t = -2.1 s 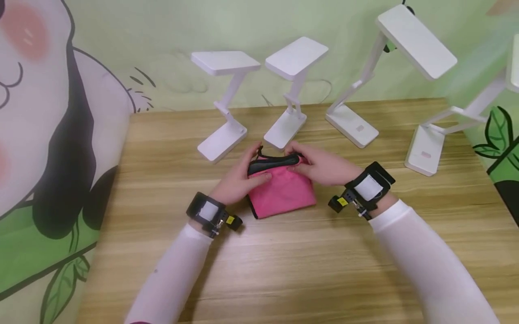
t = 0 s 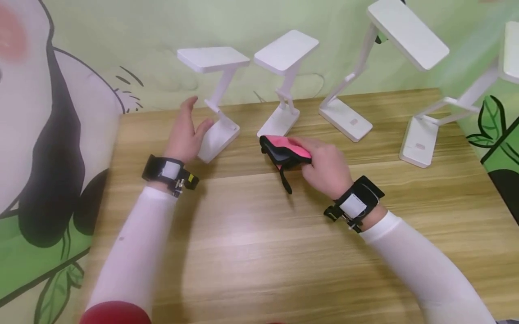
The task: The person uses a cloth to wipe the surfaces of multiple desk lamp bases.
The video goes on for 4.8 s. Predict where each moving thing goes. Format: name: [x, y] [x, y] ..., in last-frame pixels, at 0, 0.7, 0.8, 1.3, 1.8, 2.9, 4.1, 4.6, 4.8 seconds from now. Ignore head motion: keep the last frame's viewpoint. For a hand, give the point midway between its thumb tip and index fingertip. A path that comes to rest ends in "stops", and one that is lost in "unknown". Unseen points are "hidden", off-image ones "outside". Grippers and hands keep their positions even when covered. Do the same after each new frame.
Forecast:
pink cloth with black trim: [285, 150] [299, 145] [301, 145] [289, 138] [232, 151] [232, 147] [235, 149] [237, 150] [238, 157]
left hand: [206, 112] [224, 116] [226, 117] [231, 119] [231, 119] [229, 124] stops
right hand: [293, 150] [306, 143] [309, 142] [298, 130] [236, 155] [219, 163] [219, 165] [222, 160] [228, 169]

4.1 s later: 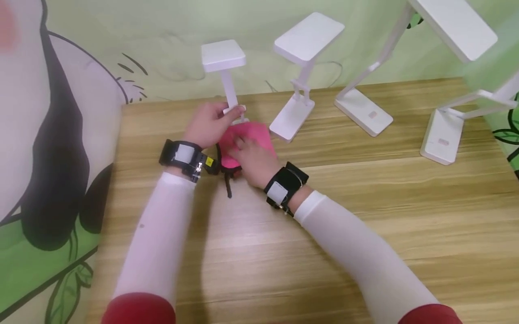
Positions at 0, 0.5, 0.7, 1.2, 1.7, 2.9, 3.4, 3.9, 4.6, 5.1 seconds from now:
pink cloth with black trim: [245, 143] [247, 144] [248, 152] [246, 146] [250, 150] [247, 149] [247, 154] [243, 144] [250, 156] [244, 141]
right hand: [229, 161] [233, 155] [239, 165] [236, 162] [238, 160] [242, 165] [238, 170] [231, 158] [244, 169] [229, 151]

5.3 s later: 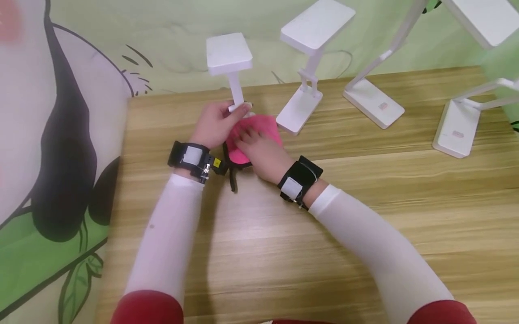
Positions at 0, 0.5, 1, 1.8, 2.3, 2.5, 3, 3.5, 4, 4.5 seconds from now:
pink cloth with black trim: [251, 136] [255, 150] [250, 134] [250, 136] [254, 144] [258, 154] [255, 149] [250, 134] [257, 156] [257, 141]
small white folding desk lamp: [238, 99] [239, 97] [238, 96] [238, 96] [239, 95] [239, 96] [238, 96] [239, 96] [238, 96] [214, 89]
left hand: [248, 113] [246, 115] [247, 114] [246, 115] [244, 117] [245, 116] [243, 117] [247, 114] [248, 109] [224, 101]
right hand: [238, 147] [244, 160] [236, 146] [238, 148] [245, 157] [250, 165] [246, 161] [237, 148] [251, 168] [262, 145]

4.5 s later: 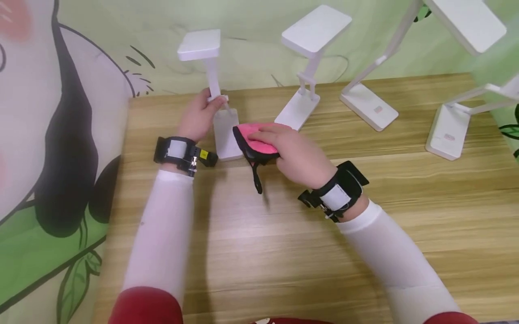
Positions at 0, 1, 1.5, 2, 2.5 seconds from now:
pink cloth with black trim: [256, 141] [268, 146] [271, 148] [281, 146] [311, 143]
small white folding desk lamp: [215, 90] [165, 83] stops
left hand: [225, 102] [178, 91] [179, 91] [156, 86] [223, 86]
right hand: [262, 145] [271, 147] [274, 148] [284, 145] [313, 138]

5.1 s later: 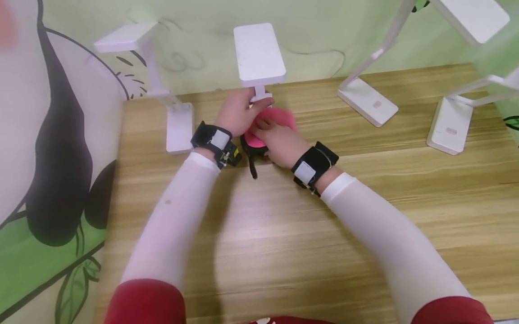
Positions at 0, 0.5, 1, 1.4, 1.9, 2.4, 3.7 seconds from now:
pink cloth with black trim: [268, 127] [271, 138] [268, 124] [272, 132] [270, 138] [269, 128] [276, 146]
right hand: [255, 139] [261, 151] [251, 136] [258, 147] [255, 152] [259, 143] [267, 159]

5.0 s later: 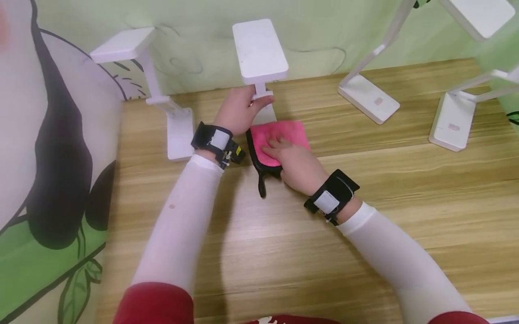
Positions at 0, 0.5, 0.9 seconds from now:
pink cloth with black trim: [277, 141] [275, 140] [271, 131]
right hand: [269, 157] [268, 153] [260, 140]

